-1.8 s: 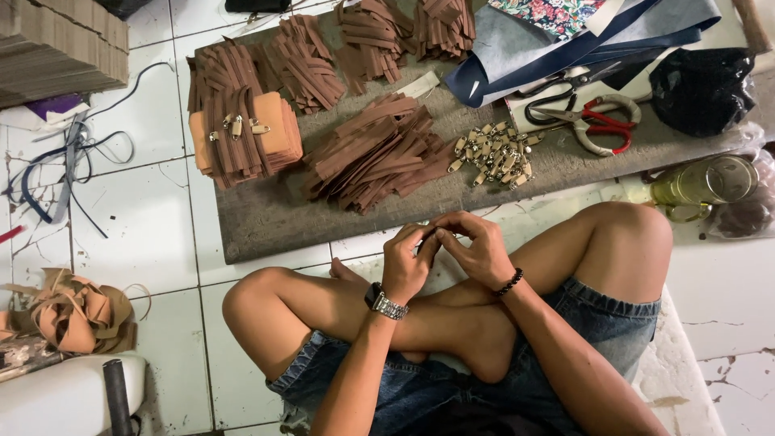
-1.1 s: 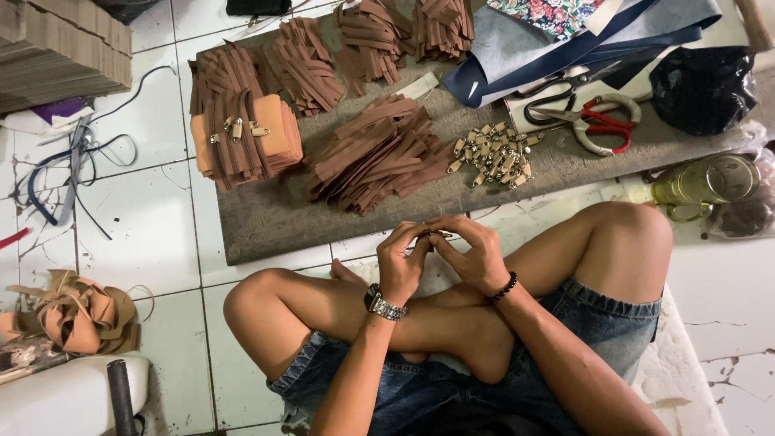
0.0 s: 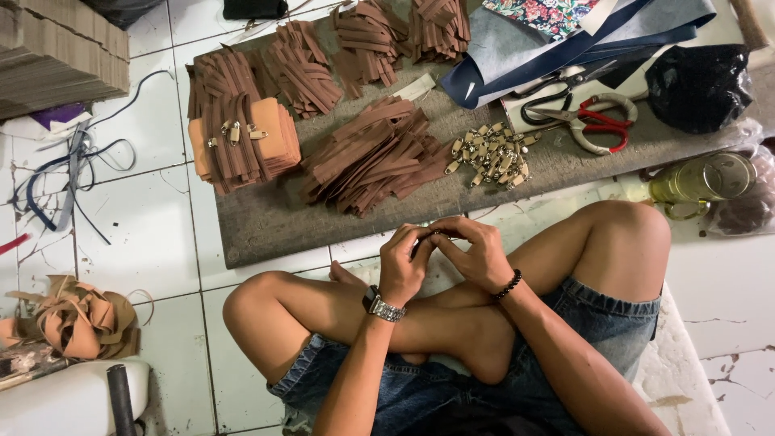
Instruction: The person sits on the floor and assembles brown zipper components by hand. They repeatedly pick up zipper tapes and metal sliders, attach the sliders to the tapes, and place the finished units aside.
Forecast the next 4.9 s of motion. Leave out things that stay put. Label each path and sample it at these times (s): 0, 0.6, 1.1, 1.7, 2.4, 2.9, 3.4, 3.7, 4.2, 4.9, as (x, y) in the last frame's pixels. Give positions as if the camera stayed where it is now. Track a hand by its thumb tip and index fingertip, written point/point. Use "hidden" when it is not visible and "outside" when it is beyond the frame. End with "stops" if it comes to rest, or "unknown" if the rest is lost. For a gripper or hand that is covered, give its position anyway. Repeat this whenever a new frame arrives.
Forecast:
right hand: (432, 237)/(433, 227) (437, 237)/(436, 230) (437, 238)/(436, 230) (435, 237)/(434, 229) (433, 236)/(431, 227) (432, 234)/(432, 224) (435, 227)/(433, 222) stops

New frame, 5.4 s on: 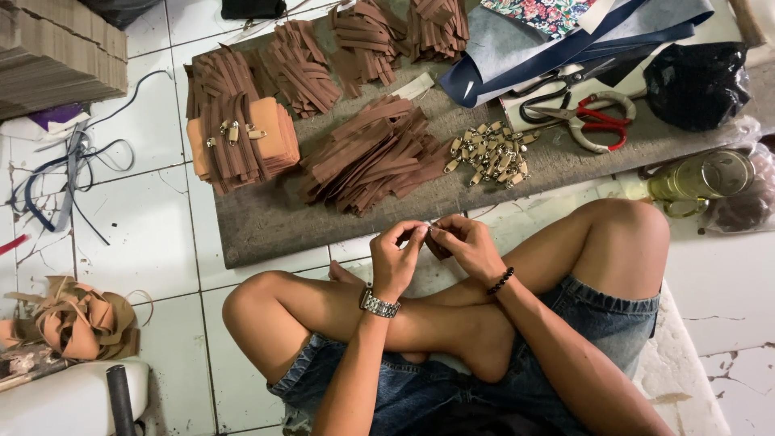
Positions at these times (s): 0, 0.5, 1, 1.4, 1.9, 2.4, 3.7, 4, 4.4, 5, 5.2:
brown zipper tape: (435, 243) (412, 234) (422, 241) (415, 223) (413, 224) (425, 244) (420, 270) (421, 270) (420, 261) (432, 235) (432, 234)
gold metal zipper slider: (431, 224) (424, 233) (417, 242) (427, 226) hidden hidden (414, 249) (414, 249) (422, 238) (432, 222) (431, 222)
left hand: (423, 226)/(426, 225) (396, 223)/(402, 226) (413, 221)/(413, 224) (386, 221)/(404, 210) (385, 217)/(383, 193) (405, 218)/(412, 213) (405, 218)/(413, 218) (407, 218)/(415, 219) (400, 216)/(410, 216) (427, 234)/(426, 232) (430, 233)/(428, 236)
right hand: (434, 231)/(433, 231) (415, 249)/(416, 248) (424, 243)/(415, 241) (441, 225)/(438, 231) (425, 241)/(428, 234) (428, 239)/(418, 233) (417, 243)/(417, 253) (416, 243)/(415, 251) (417, 248)/(411, 247) (431, 222)/(433, 218) (431, 222)/(433, 219)

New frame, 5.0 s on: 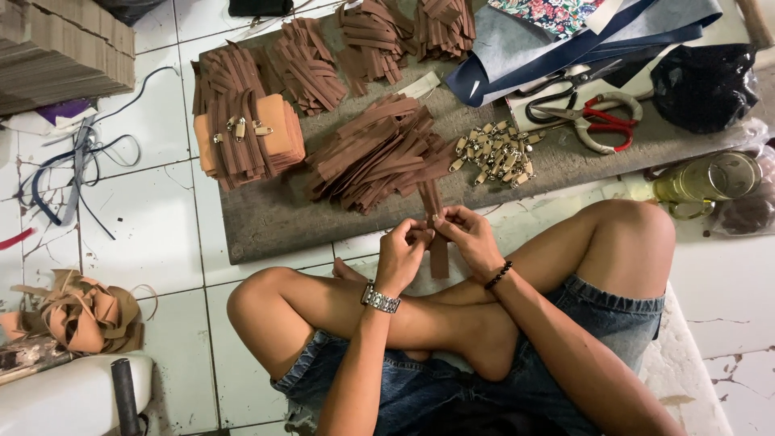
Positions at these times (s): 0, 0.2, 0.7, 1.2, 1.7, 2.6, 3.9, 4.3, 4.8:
brown zipper tape: (436, 233) (437, 232) (450, 250) (438, 241) (422, 216) (414, 214) (437, 241) stops
gold metal zipper slider: (436, 220) (435, 220) (455, 213) (486, 196) (440, 228) hidden (442, 226) (440, 226) hidden
left hand: (431, 231)/(430, 230) (434, 231)/(432, 234) (450, 250)/(445, 256) (435, 242)/(432, 248) (406, 217)/(422, 215) (401, 218)/(382, 199) (432, 231)/(433, 231) (430, 232)/(433, 235) (425, 227)/(428, 227)
right hand: (435, 220)/(437, 216) (436, 220)/(437, 217) (456, 201)/(453, 203) (484, 199)/(480, 192) (437, 236)/(434, 243) (450, 217)/(447, 216) (439, 230)/(439, 226) (437, 229)/(437, 225) (435, 221)/(433, 218)

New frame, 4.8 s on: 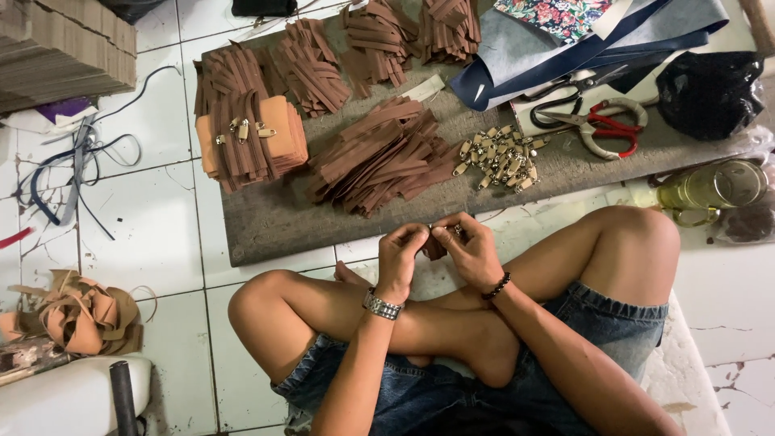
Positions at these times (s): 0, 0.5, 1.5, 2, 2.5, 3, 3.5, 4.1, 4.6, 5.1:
gold metal zipper slider: hidden hidden (439, 227) (447, 225) (455, 224) (454, 221) (447, 230) (443, 234) stops
left hand: (425, 231)/(429, 231) (408, 220)/(413, 224) (436, 232)/(440, 231) (438, 236)/(438, 233) (427, 234)/(431, 233) (430, 234)/(434, 234) (437, 239)/(437, 245) (438, 240)/(435, 248) (436, 240)/(436, 245) (435, 235)/(434, 241)
right hand: (436, 225)/(433, 222) (449, 218)/(446, 220) (441, 223)/(441, 220) (473, 226)/(460, 210) (462, 218)/(453, 217) (456, 225)/(454, 217) (450, 228)/(451, 223) (445, 233)/(448, 227) (444, 235)/(446, 229) (440, 238)/(440, 226)

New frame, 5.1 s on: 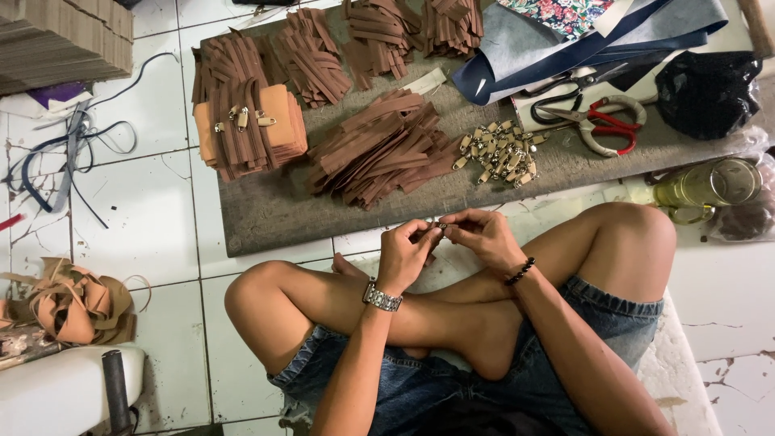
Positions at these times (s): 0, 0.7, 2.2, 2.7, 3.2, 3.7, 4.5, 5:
gold metal zipper slider: (441, 225) (444, 223) (444, 225) (439, 222) (448, 237) (448, 240) (449, 239) (444, 231)
left hand: (436, 230)/(435, 236) (433, 231)/(437, 237) (447, 239)/(445, 243) (442, 231)/(446, 240) (449, 237)/(447, 254) (444, 240)/(441, 257) (448, 236)/(445, 250) (444, 234)/(442, 247)

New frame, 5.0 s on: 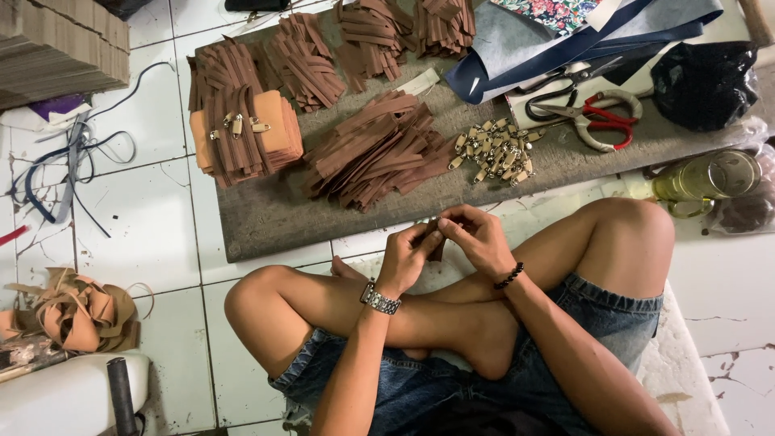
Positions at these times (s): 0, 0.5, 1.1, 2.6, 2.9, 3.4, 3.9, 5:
left hand: (441, 233)/(440, 247) (436, 227)/(442, 237) (436, 230)/(442, 235) (435, 232)/(443, 238) (435, 233)/(444, 238) (433, 236)/(439, 248) (431, 232)/(437, 237) (423, 226)/(427, 219)

